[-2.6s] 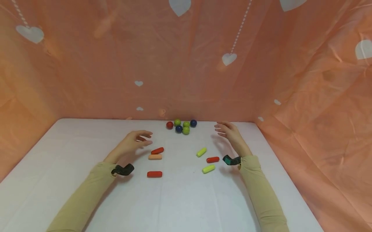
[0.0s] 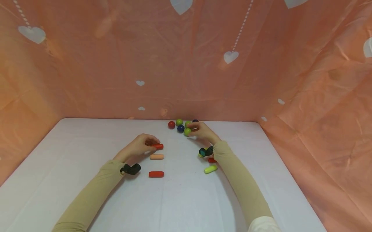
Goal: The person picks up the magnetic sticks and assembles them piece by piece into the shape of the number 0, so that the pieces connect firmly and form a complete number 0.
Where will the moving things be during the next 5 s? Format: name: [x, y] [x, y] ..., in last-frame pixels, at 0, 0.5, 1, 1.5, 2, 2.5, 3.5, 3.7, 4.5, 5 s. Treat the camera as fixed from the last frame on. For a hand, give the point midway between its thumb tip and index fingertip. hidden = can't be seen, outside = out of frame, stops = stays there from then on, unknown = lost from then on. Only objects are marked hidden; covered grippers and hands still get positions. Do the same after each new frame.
red magnetic stick: [158, 147] [160, 144] [167, 140] [175, 141] [176, 142] stops
green magnetic ball: [188, 132] [188, 133] [190, 136] [191, 141] [188, 142] stops
left hand: [156, 148] [158, 145] [165, 141] [172, 141] [174, 141] [175, 140] [165, 128] [165, 126] [171, 125] [170, 129]
right hand: [185, 131] [184, 132] [187, 136] [188, 141] [185, 141] stops

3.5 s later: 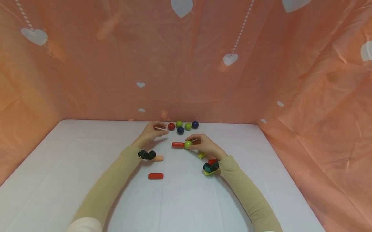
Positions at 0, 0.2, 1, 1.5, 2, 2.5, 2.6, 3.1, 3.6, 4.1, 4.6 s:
red magnetic ball: [171, 127] [171, 127] [171, 127] [171, 131] [169, 138] [168, 141] stops
left hand: [165, 130] [165, 128] [171, 127] [170, 131] [168, 136] [167, 141] [167, 141] [167, 143] [164, 142] [155, 155] [158, 161]

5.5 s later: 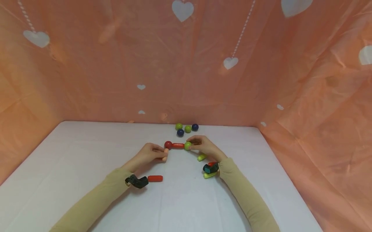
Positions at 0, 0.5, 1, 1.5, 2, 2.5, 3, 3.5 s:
right hand: [185, 145] [185, 145] [187, 143] [196, 127] [193, 125] [192, 127] [192, 130] [195, 128]

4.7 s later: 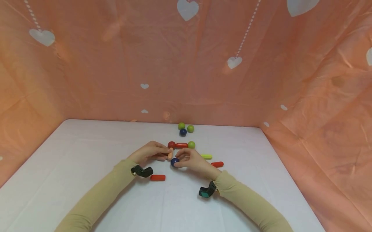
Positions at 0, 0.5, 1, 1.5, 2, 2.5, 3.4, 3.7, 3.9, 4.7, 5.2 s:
red magnetic stick: [158, 178] [158, 178] [158, 178] [158, 178] [158, 178] [158, 178] [158, 178] [158, 178] [158, 178] [159, 177] [162, 170]
left hand: [169, 152] [169, 153] [169, 153] [168, 152] [168, 152] [168, 153] [165, 152] [159, 154] [157, 160] [160, 177] [161, 171]
right hand: [173, 160] [170, 161] [169, 161] [170, 161] [188, 141] stops

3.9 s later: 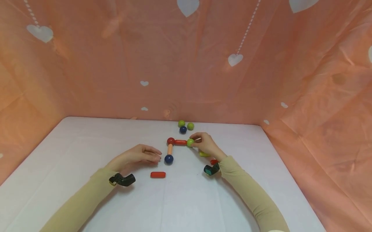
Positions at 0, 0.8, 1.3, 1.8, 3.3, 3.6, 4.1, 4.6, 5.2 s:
red magnetic stick: [158, 175] [159, 175] [162, 168] [167, 170] stops
left hand: [157, 158] [160, 174] [161, 169] [166, 168] stops
right hand: [187, 142] [187, 142] [187, 142] [187, 142] [188, 140] [188, 140] [188, 140] [190, 133] [190, 124]

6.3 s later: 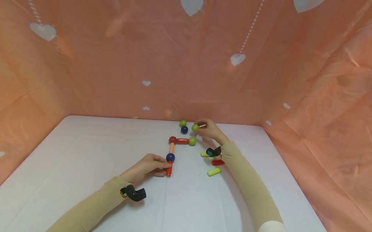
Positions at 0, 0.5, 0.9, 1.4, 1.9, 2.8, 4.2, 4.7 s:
green magnetic ball: [195, 128] [185, 147] [181, 170] [175, 181] [171, 180] [169, 180] stops
left hand: [168, 166] [168, 166] [168, 166] [168, 166] [168, 166] [168, 166] [165, 177] [165, 176]
right hand: [192, 128] [183, 147] [179, 168] [174, 178] [171, 176] [169, 177] [182, 170] [205, 167]

